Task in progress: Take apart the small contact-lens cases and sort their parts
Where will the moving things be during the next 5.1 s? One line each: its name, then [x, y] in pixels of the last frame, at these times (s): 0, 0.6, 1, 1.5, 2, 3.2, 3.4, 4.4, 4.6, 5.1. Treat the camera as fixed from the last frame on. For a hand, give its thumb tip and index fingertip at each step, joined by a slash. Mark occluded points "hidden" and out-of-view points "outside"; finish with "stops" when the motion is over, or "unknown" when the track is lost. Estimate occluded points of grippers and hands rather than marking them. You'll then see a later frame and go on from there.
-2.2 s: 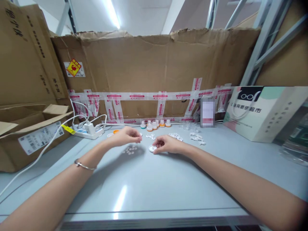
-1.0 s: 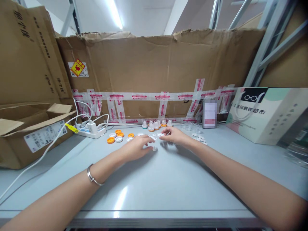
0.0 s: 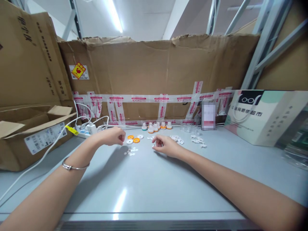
bunch of orange and white lids: [135, 139] [135, 139] [135, 139] [135, 139] [135, 139] [146, 140] [151, 141] stops
bunch of small white pins: [151, 137] [151, 137] [150, 139] [146, 138] hidden hidden hidden hidden hidden [131, 139]
left hand: [123, 143]/[122, 143] [124, 143]/[127, 146] [127, 140]/[130, 138] [127, 135]/[130, 135] [131, 137]/[133, 134] [142, 142]/[148, 137] [149, 144]/[154, 139] [122, 132]/[125, 129] [120, 131]/[123, 129] [120, 133]/[123, 132]
right hand: [154, 148]/[154, 144] [153, 147]/[151, 146] [153, 144]/[152, 139] [143, 140]/[147, 134] [146, 138]/[148, 138] [158, 159]/[163, 159] [158, 159]/[163, 160] [138, 140]/[145, 140] [130, 134]/[134, 135] [128, 135]/[132, 137]

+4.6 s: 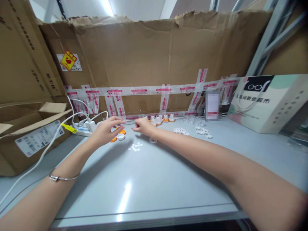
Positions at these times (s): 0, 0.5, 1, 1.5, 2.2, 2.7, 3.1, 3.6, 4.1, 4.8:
orange lens case lid: [154, 125] [154, 125] [154, 125] [154, 125] [156, 124] [166, 146] stops
clear lens case cup: [154, 120] [154, 120] [154, 120] [154, 120] [156, 119] [167, 140] [166, 142] [166, 141] stops
left hand: [124, 127]/[127, 124] [123, 129]/[126, 127] [133, 134]/[136, 131] [142, 135]/[145, 134] [159, 125]/[154, 123] [170, 149]/[165, 145] [169, 154]/[165, 149] [167, 152]/[163, 150] [168, 153]/[167, 150] [172, 155]/[166, 155]
right hand: [133, 129]/[138, 130] [131, 131]/[135, 132] [158, 118]/[162, 124] [196, 111]/[195, 114] [190, 117]/[189, 121] [173, 138]/[172, 135] [166, 151]/[169, 145] [163, 148]/[169, 143] [166, 147]/[167, 145] [164, 148]/[168, 144]

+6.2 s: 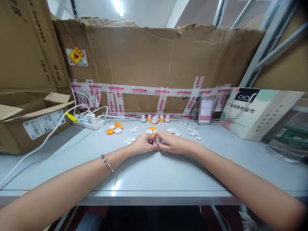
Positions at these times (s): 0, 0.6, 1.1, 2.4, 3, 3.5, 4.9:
clear lens case cup: [158, 140] [174, 115] [183, 120] hidden hidden hidden hidden
white lens holder stem: hidden [158, 140] [158, 139] [155, 137] [155, 135] [161, 124] [157, 128]
left hand: [160, 149]/[156, 149] [162, 150]/[157, 149] [161, 149]/[157, 148] [156, 145]/[156, 143] [158, 144]/[155, 146] [160, 147]/[160, 139] [155, 130]/[162, 125]
right hand: [157, 144]/[156, 142] [169, 117]/[169, 114] [180, 121]/[181, 118] [174, 117]/[174, 117] [154, 140]/[155, 139] [159, 126]/[160, 126] [160, 126]/[155, 126]

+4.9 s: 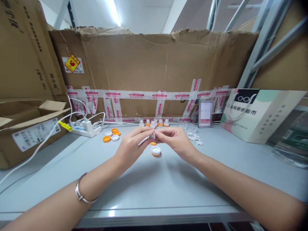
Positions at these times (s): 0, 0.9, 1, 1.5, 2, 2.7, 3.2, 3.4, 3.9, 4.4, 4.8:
white lens holder stem: [153, 135] [152, 136] [151, 134] [153, 138] [147, 133] [151, 135] [152, 136] [153, 137] stops
white lens basket cover: [154, 135] [153, 136] [152, 134] [155, 138] [173, 127] hidden hidden hidden hidden hidden hidden
white lens basket cover: hidden hidden hidden hidden [148, 133] [152, 135] [153, 136] [154, 137] [155, 138] [155, 136] [157, 137]
left hand: [152, 138]/[158, 132] [151, 137]/[154, 133] [151, 137]/[153, 132] [155, 141]/[157, 138] [149, 136]/[151, 132] [153, 137]/[153, 133] [153, 139]/[156, 135] [151, 139]/[156, 135] [150, 140]/[156, 137] [150, 138]/[157, 135] [151, 139]/[157, 134]
right hand: [156, 134]/[151, 133] [155, 133]/[151, 136] [155, 133]/[152, 136] [153, 139]/[156, 138] [171, 128]/[173, 128] [162, 130]/[160, 132] [155, 133]/[154, 136] [155, 134]/[152, 136] [156, 135]/[152, 138] [156, 134]/[152, 134] [152, 136]/[154, 139]

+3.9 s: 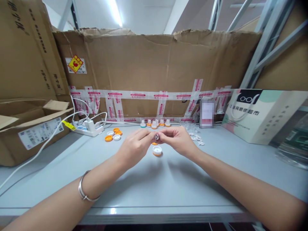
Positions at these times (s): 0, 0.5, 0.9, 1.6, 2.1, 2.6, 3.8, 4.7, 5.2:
white lens holder stem: [156, 137] [155, 136] [156, 137] [153, 133] [155, 134] [195, 132] hidden hidden hidden
white lens basket cover: [157, 137] [157, 136] [159, 137] [177, 135] hidden hidden hidden hidden hidden
left hand: [152, 139]/[158, 137] [152, 138]/[158, 135] [153, 139]/[158, 134] [152, 137]/[155, 132] [155, 141]/[159, 129] [159, 154]/[159, 145] [158, 157]/[158, 152] [112, 132]/[110, 131] [144, 138]/[146, 139]
right hand: [157, 135]/[154, 138] [157, 133]/[154, 134] [154, 136]/[155, 139] [175, 135]/[177, 134] [155, 133]/[155, 136] [192, 134]/[195, 135] [163, 136]/[162, 133] [160, 147]/[158, 146] [157, 157]/[157, 150]

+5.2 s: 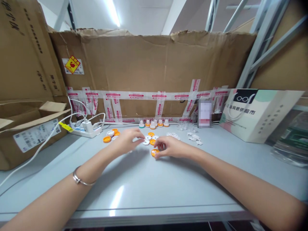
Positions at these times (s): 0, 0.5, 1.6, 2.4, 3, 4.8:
left hand: [142, 139]/[144, 139] [154, 153]/[154, 153] [146, 143]/[147, 144] [133, 141]/[133, 144] [156, 152]/[155, 155] [132, 151]/[131, 151]

